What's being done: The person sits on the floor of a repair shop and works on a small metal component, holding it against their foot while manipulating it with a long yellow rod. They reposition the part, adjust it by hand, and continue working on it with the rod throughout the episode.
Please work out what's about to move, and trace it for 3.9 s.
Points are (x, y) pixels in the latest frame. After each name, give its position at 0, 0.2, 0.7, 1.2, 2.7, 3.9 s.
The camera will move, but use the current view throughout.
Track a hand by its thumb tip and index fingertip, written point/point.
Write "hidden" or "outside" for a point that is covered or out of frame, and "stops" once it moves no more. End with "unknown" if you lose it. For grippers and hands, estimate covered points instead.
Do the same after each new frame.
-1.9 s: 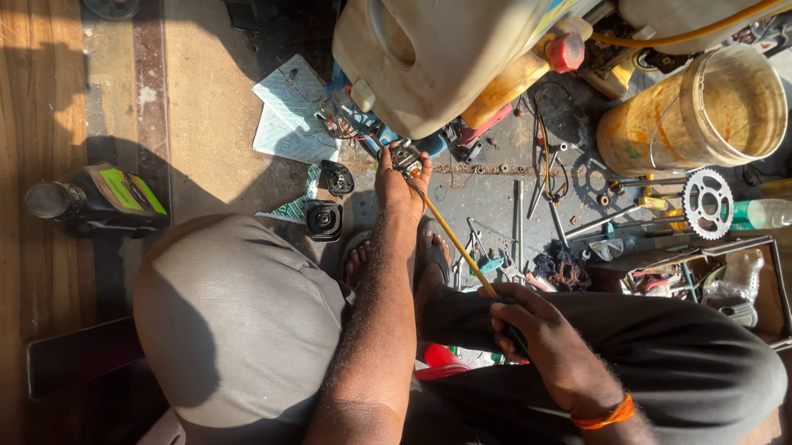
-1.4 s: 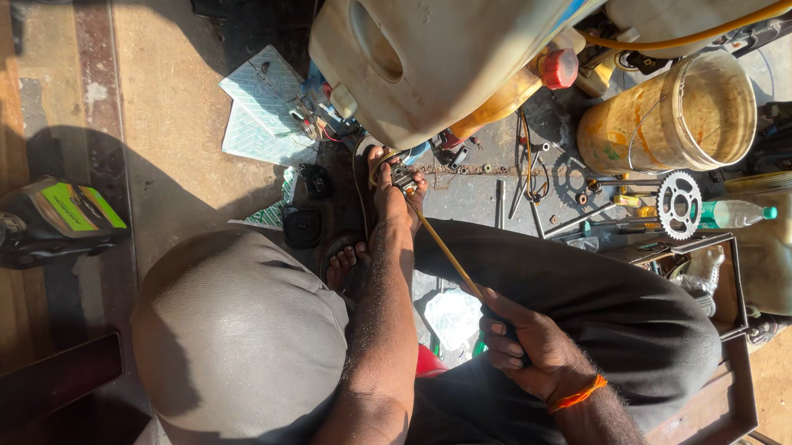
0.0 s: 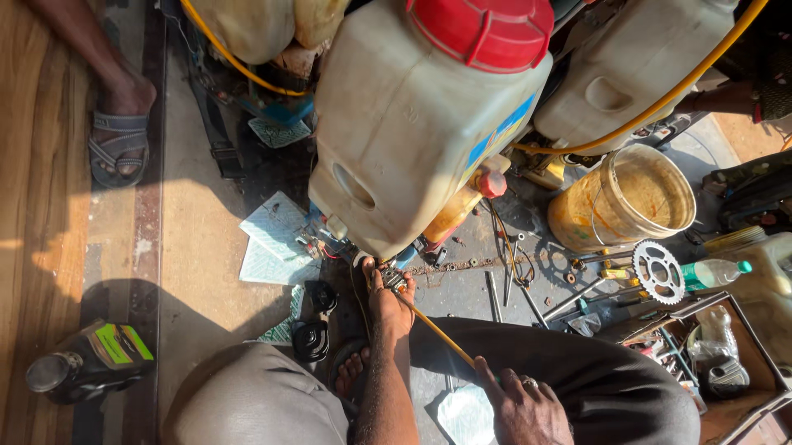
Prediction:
long yellow screwdriver with green handle: (458, 350) (466, 361) (467, 364) (462, 358) (457, 361) (453, 362)
left hand: (372, 264)/(372, 254) (373, 264)/(375, 256) (372, 269)/(375, 259) (370, 268)/(385, 266) (369, 271)/(385, 267) (365, 272)/(375, 265)
right hand: (498, 390)/(484, 354) (490, 382)/(477, 371) (494, 390)/(481, 384) (488, 403)/(486, 375) (485, 394)/(486, 385) (482, 411)/(478, 379)

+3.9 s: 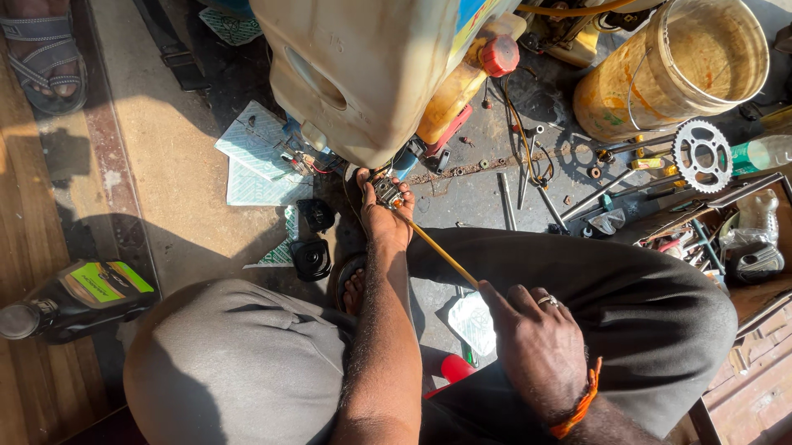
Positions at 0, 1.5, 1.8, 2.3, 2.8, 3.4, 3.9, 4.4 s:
long yellow screwdriver with green handle: (462, 271) (453, 279) (466, 288) (464, 267) (467, 264) (473, 281) (472, 274) (473, 271)
left hand: (363, 181)/(374, 172) (360, 182)/(384, 175) (373, 175)/(382, 172) (380, 177)/(371, 172) (363, 180)/(375, 170) stops
right hand: (493, 317)/(490, 286) (479, 321)/(479, 298) (498, 311)/(472, 312) (492, 300)/(497, 275) (499, 300)/(498, 277) (505, 296)/(490, 295) (503, 294)/(490, 296) (500, 300)/(498, 293)

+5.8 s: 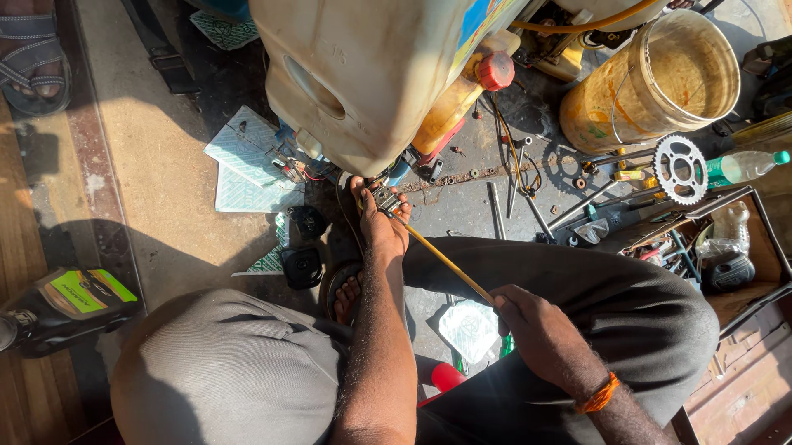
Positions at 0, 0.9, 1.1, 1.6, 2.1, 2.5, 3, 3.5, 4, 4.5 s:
left hand: (362, 190)/(378, 187) (361, 185)/(376, 181) (362, 189)/(372, 180) (361, 186)/(375, 182) (378, 182)/(381, 182) (376, 181)/(381, 182) (379, 182)/(374, 180) (381, 180)/(375, 181) (382, 184)/(375, 180) (378, 175)/(379, 178)
right hand: (491, 303)/(487, 295) (498, 301)/(502, 272) (499, 301)/(494, 277) (494, 304)/(496, 270) (494, 302)/(496, 287) (496, 303)/(495, 291) (488, 307)/(489, 296) (487, 302)/(486, 280) (496, 311)/(492, 290) (504, 297)/(498, 282)

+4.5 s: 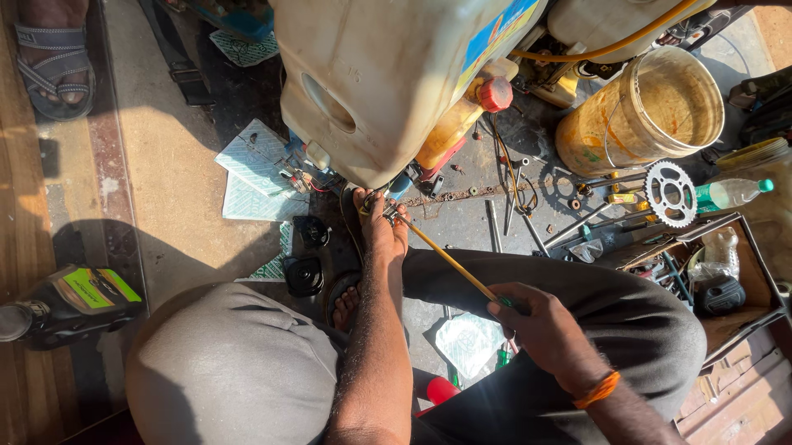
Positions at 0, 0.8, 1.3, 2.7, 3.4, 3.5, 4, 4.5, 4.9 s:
small metal carburetor: (391, 213) (378, 196) (383, 216) stops
left hand: (381, 189)/(381, 193) (336, 143)/(341, 146) (372, 196)/(373, 196) (376, 202)/(376, 204) stops
right hand: (500, 310)/(494, 295) (340, 178)/(346, 161) (497, 320)/(487, 307) (497, 313)/(487, 306) (494, 309)/(485, 315) (501, 309)/(500, 290) (505, 305)/(504, 296) (500, 308)/(510, 286) (501, 311)/(504, 273)

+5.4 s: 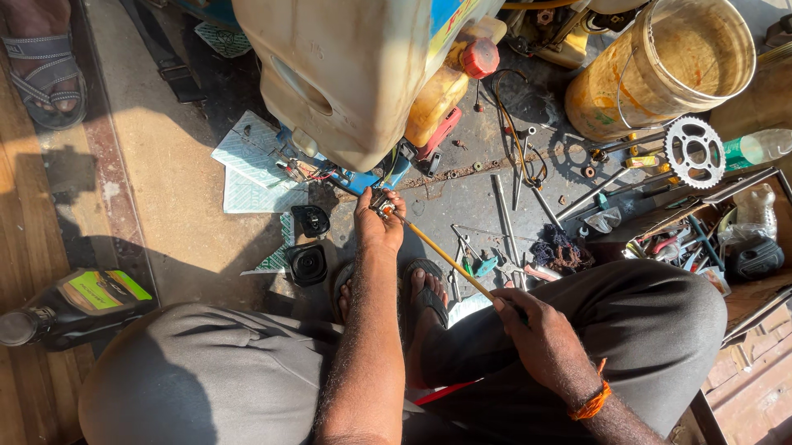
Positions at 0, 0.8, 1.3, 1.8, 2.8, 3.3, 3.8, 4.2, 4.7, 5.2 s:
long yellow screwdriver with green handle: (469, 277) (459, 285) (468, 275) (464, 251) (475, 252) (483, 246) (482, 252) (480, 244) (486, 249) (486, 248)
right hand: (498, 306)/(495, 298) (485, 317)/(486, 325) (495, 296)/(477, 288) (495, 300)/(496, 271) (516, 277)/(500, 251) (512, 262)/(530, 243) (511, 276)/(520, 239) (530, 281)/(511, 248) (511, 278)/(514, 259) (514, 280)/(520, 239)

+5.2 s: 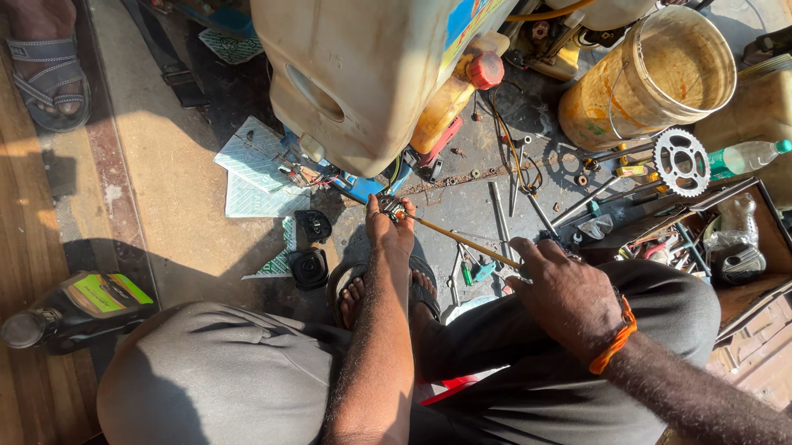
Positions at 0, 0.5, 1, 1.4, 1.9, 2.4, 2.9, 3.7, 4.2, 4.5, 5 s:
long yellow screwdriver with green handle: (488, 252) (501, 237) (505, 229) (505, 231) (507, 227) (490, 242) (472, 232) stops
small metal carburetor: (392, 208) (393, 209) (394, 210) (393, 210) (394, 213) (394, 220) (399, 222) hidden hidden hidden (394, 216)
left hand: (369, 194)/(388, 195) (371, 199)/(391, 195) (371, 201)/(391, 195) (371, 201)/(392, 194) (372, 202)/(394, 197) (384, 206)/(389, 204) (400, 215)/(386, 214) unknown
right hand: (514, 283)/(519, 244) (525, 261)/(520, 248) (501, 246)/(492, 220) (481, 245)/(480, 218) (462, 232)/(456, 216) (477, 243)/(470, 234) (409, 220)/(406, 227) unknown

